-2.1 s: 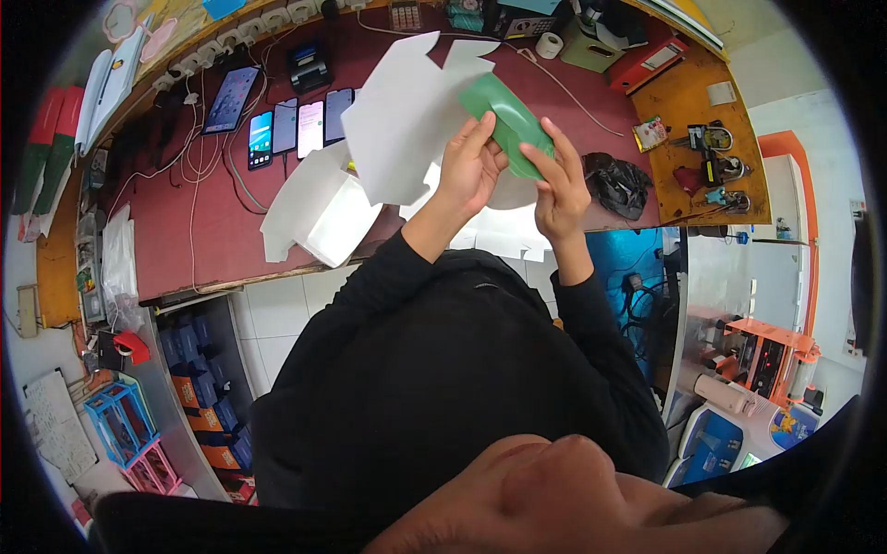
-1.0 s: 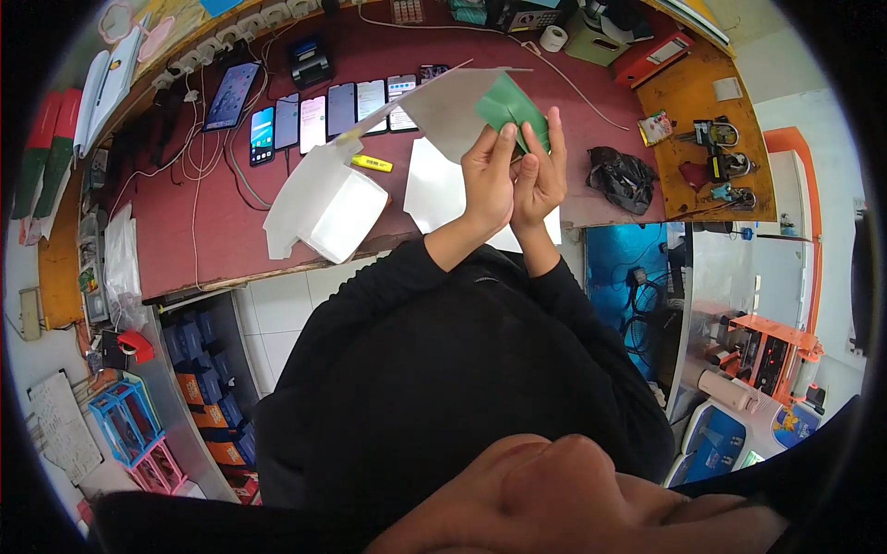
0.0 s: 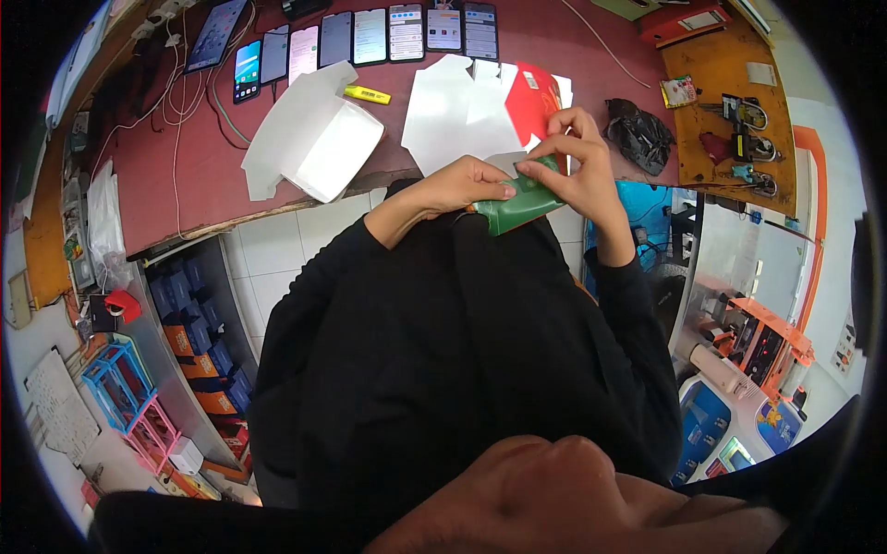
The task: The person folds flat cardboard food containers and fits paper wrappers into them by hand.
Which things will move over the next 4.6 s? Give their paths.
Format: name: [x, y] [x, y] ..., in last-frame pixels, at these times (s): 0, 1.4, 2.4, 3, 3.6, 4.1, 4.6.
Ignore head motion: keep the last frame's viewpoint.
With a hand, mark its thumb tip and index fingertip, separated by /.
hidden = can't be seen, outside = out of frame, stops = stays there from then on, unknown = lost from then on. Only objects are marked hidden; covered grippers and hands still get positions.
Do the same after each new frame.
green and red cardboard food container: [527, 173] [519, 112] [517, 112] [531, 126] [526, 124] [514, 117] [511, 121]
stack of folded cardboard food containers: [319, 138] [309, 148] [468, 176] [481, 172] [481, 161] [472, 155] [489, 155]
left hand: [513, 192]/[518, 199] [271, 187]/[251, 186] [445, 135]/[439, 120] [463, 135]/[456, 124] [457, 115]/[452, 107] [456, 105]/[449, 101] [473, 99]/[468, 95]
right hand: [528, 170]/[536, 155] [513, 83]/[508, 76] [534, 84]/[528, 73] [543, 97]/[538, 82] [542, 93]/[547, 88] [519, 112]/[530, 106] [491, 121]/[507, 119]

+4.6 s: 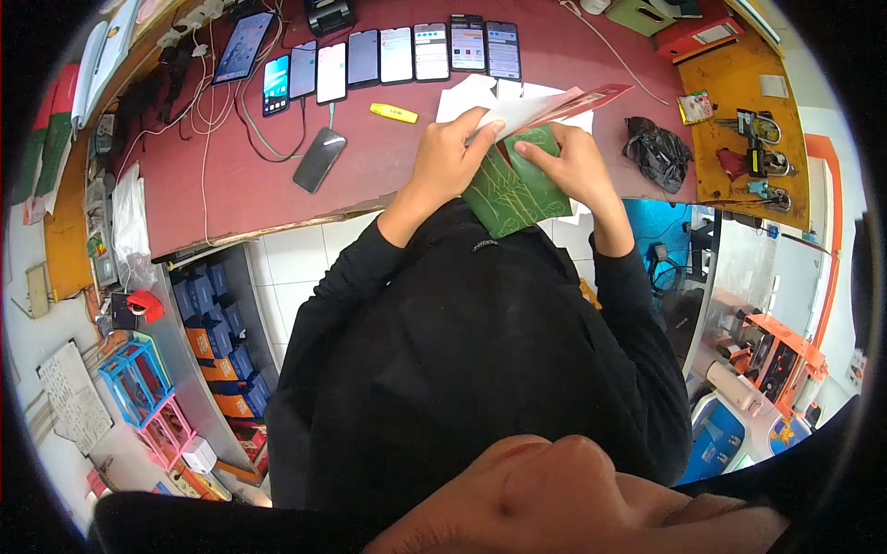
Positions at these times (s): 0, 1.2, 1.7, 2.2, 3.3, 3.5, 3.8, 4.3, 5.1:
stack of folded cardboard food containers: [513, 177] [438, 128] [346, 149] stops
green and red cardboard food container: hidden [528, 156] [528, 156] [518, 149] [573, 184] [583, 182] [590, 183] [584, 200] [555, 114]
left hand: [498, 125]/[493, 121] [377, 128]/[373, 116] [326, 219]/[309, 204] [541, 201]/[549, 155] [562, 173]/[571, 174] [569, 179]/[575, 177] [578, 181]/[583, 173] [580, 200]/[586, 193] [525, 86]/[528, 80]
right hand: [515, 145]/[529, 143] [581, 92]/[549, 83] [577, 109]/[563, 103] [611, 146]/[605, 136] [586, 179]/[587, 151] [610, 164]/[620, 151] [619, 162]/[631, 152] [616, 179]/[624, 165] [566, 192]/[621, 144]

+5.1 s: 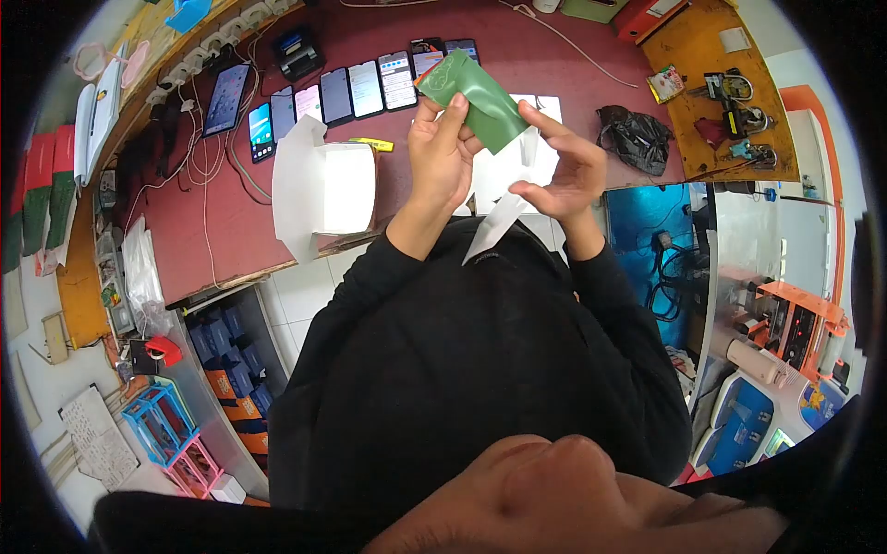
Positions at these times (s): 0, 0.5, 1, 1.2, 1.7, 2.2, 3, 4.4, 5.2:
green and red cardboard food container: [478, 118] [461, 120] [462, 107] [463, 106] [453, 114] [460, 111] [473, 117] [449, 106] [456, 99]
left hand: [457, 98]/[461, 92] [447, 102]/[436, 87] [453, 97]/[451, 85] [464, 101]/[460, 85] [447, 97]/[450, 77] [462, 109]/[461, 92] [457, 100]/[475, 91] [478, 80]/[498, 75] [463, 94]/[482, 86]
right hand: [509, 189]/[550, 130] [492, 172]/[503, 148] [483, 144]/[498, 133] [475, 153]/[501, 133] [482, 174]/[493, 124] [488, 161]/[500, 144] [493, 166]/[508, 140] [527, 138]/[507, 118] [518, 141]/[516, 113]

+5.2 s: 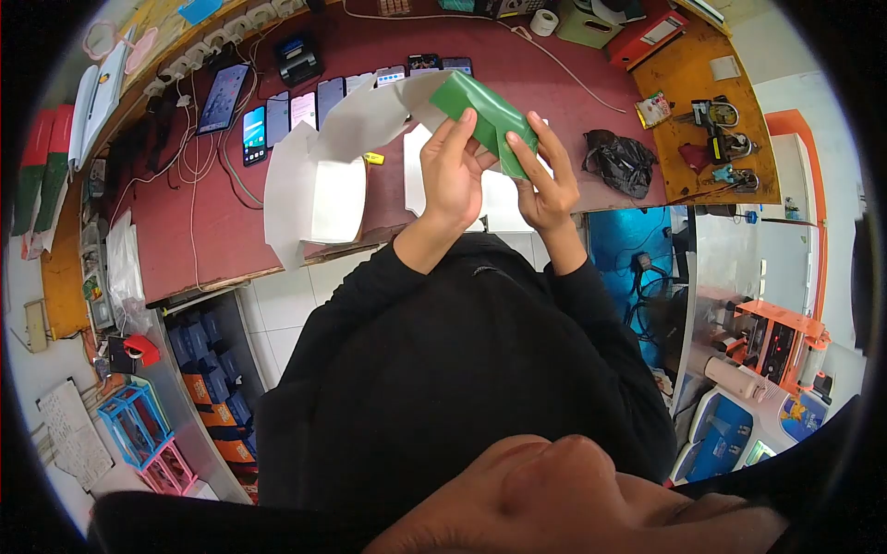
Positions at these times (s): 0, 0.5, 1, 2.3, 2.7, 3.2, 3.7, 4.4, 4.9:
stack of folded cardboard food containers: [317, 198] [317, 198] [317, 198] [317, 198] [317, 198] [317, 198] [317, 198] [421, 221] [462, 222]
green and red cardboard food container: [457, 118] [460, 114] [428, 116] [503, 232] [506, 237] [441, 131] [524, 109] [464, 159] [484, 167]
left hand: [464, 113]/[482, 106] [457, 109]/[472, 102] [456, 117]/[473, 108] [491, 238]/[499, 243] [499, 249]/[508, 253] [497, 196]/[499, 177] [291, 253]/[256, 262] [369, 177]/[358, 165] [417, 184]/[414, 166]
right hand: [512, 161]/[512, 135] [496, 188]/[499, 142] [503, 156]/[502, 129] [512, 205]/[522, 183] [517, 241]/[517, 220] [482, 194]/[533, 116] [536, 113]/[534, 118] [476, 82]/[487, 82] [492, 146]/[507, 139]

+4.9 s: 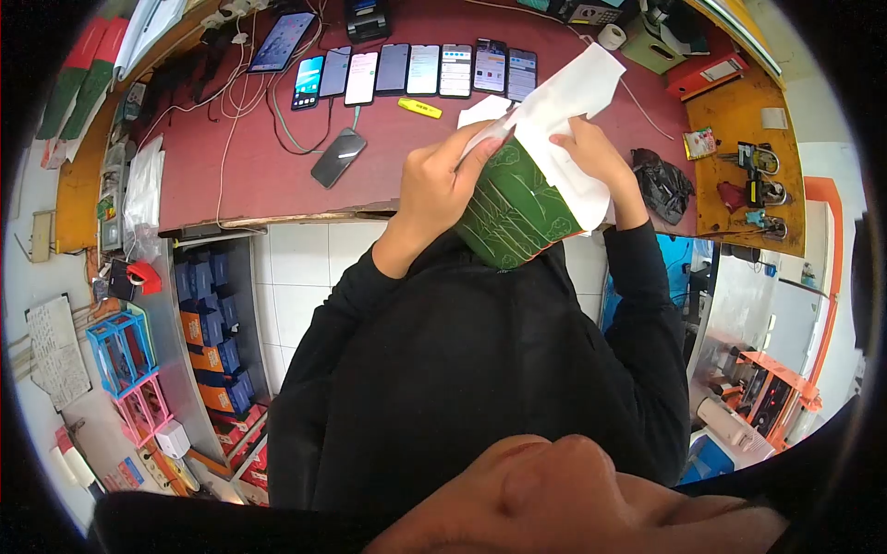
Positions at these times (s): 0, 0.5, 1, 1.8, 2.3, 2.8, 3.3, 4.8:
stack of folded cardboard food containers: [510, 201] [515, 194] [513, 190] [513, 190] [446, 147] [359, 152] [367, 144] [367, 144]
green and red cardboard food container: [547, 150] [536, 152] [527, 148] [529, 151] hidden hidden hidden hidden
green and red cardboard food container: hidden hidden hidden hidden hidden [520, 162] [528, 161] [564, 147]
left hand: [492, 142]/[492, 125] [515, 125]/[515, 112] [515, 112]/[512, 99] [506, 116]/[506, 103] [383, 124]/[377, 106] [331, 222]/[315, 200] [546, 216]/[561, 176] [556, 126]/[560, 126]
right hand: [553, 136]/[567, 133] [536, 141]/[538, 157] [508, 157]/[517, 162] [519, 146]/[520, 145] [517, 88]/[509, 99] [560, 115]/[552, 119] [602, 157]/[593, 154] [583, 175]/[615, 141]

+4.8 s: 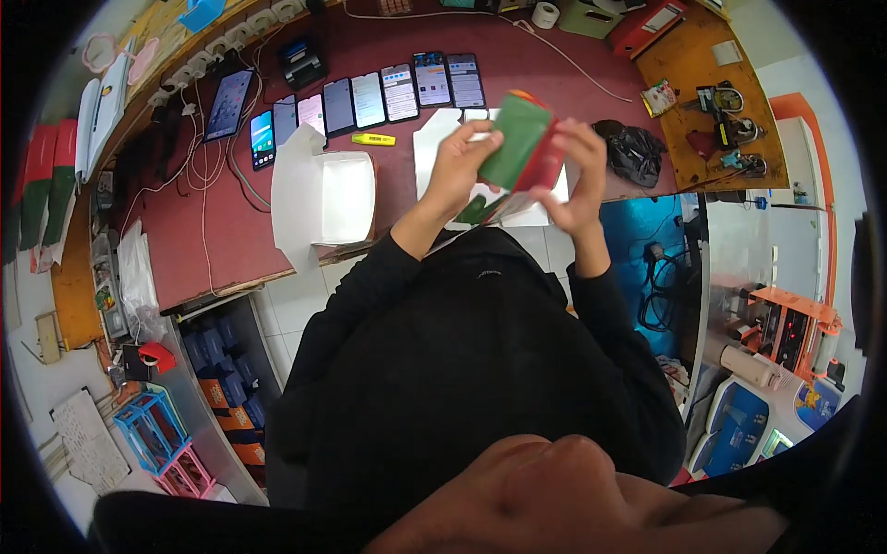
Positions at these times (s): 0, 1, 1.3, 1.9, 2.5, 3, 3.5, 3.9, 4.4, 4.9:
green and red cardboard food container: [513, 152] [498, 119] [493, 137] [510, 148] [452, 115] [451, 110] [450, 111] [471, 109] [524, 209] [526, 240]
left hand: [498, 135]/[503, 132] [505, 128]/[498, 138] [552, 203]/[555, 195] [504, 124]/[517, 102] [479, 103]/[492, 96] [488, 111]/[489, 103] [492, 114]/[494, 107] [520, 126]/[529, 126] [512, 210]/[521, 216] [515, 262]/[524, 258]
right hand: [532, 182]/[557, 137] [520, 150]/[531, 132] [539, 114]/[530, 76] [566, 141]/[545, 128] [539, 159]/[526, 127] [522, 144]/[518, 121] [522, 148]/[515, 130] [534, 137]/[535, 114] [550, 185]/[540, 163] [533, 241]/[538, 226]

